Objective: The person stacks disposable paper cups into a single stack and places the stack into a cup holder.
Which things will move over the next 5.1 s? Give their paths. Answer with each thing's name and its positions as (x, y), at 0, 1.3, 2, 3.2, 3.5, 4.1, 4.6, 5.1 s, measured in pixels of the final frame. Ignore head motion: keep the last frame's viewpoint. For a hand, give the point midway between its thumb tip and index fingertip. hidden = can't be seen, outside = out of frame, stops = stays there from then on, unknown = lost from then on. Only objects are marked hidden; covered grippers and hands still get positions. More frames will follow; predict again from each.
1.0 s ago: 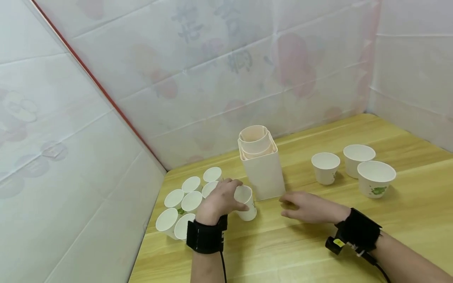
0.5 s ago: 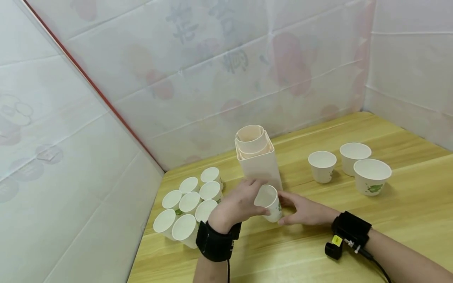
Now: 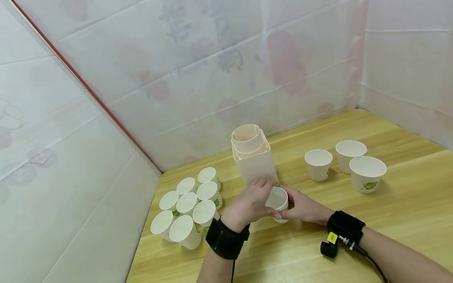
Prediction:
white paper cup with green print: (207, 215) (208, 217) (210, 216) (211, 217) (213, 216) (247, 189) (266, 186) (275, 194)
left hand: (283, 204) (210, 210) (209, 215) (209, 215) (212, 213) (247, 185) (271, 183) (280, 194)

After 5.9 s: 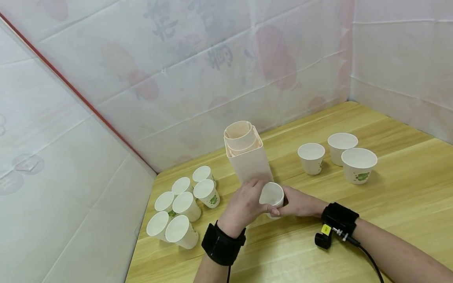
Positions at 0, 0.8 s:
left hand: (277, 199) (258, 186)

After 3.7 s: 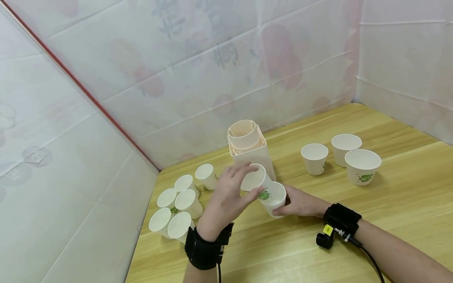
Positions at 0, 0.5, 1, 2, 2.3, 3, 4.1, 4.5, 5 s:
white paper cup with green print: (257, 182) (270, 188) (275, 192) (272, 193) stops
white paper cup with green print: (188, 204) (188, 204) (188, 204) (188, 204) (188, 204) (188, 204) (198, 201) (204, 194) (219, 183)
left hand: (263, 181) (278, 189) (283, 194) (273, 189) (254, 181) (205, 185) (197, 195) (203, 188) (220, 177)

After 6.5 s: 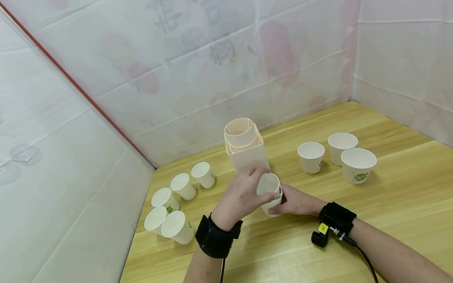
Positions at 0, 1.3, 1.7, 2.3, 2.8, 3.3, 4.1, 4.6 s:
white paper cup with green print: (178, 227) (178, 227) (178, 227) (178, 227) (178, 227) (189, 233) (215, 192) (232, 185)
left hand: (278, 187) (270, 187) (240, 181) (199, 206) (192, 218) (191, 221) (216, 184) (231, 174)

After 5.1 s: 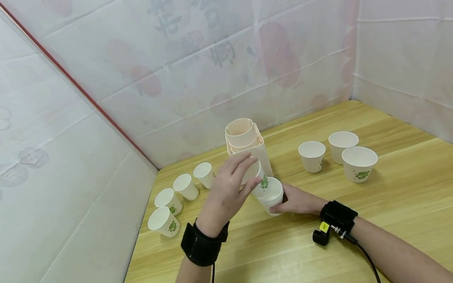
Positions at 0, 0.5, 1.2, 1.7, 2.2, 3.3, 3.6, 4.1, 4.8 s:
white paper cup with green print: (257, 178) (270, 179) (276, 189) (277, 190) (268, 189) stops
white paper cup with green print: (163, 222) (163, 222) (163, 222) (163, 222) (163, 222) (163, 222) (163, 222) (173, 225) (176, 221)
left hand: (262, 171) (279, 174) (287, 191) (287, 194) (264, 189) (174, 193) (167, 209) (168, 213) (170, 209)

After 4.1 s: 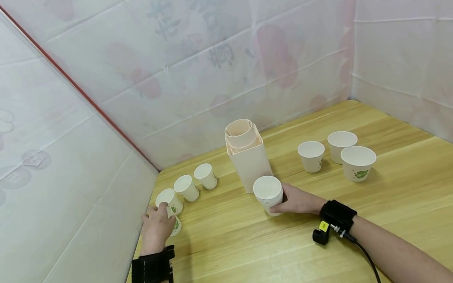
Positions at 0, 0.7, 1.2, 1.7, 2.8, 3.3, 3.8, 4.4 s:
white paper cup with green print: (268, 188) (267, 188) (267, 188) (267, 188) (275, 196) hidden hidden hidden
white paper cup with green print: (173, 223) (176, 219) (197, 196) (225, 182) (267, 179) (271, 187) stops
left hand: (169, 214) (171, 209) (198, 191) (227, 176) (273, 177) (278, 187) (279, 190) (268, 186)

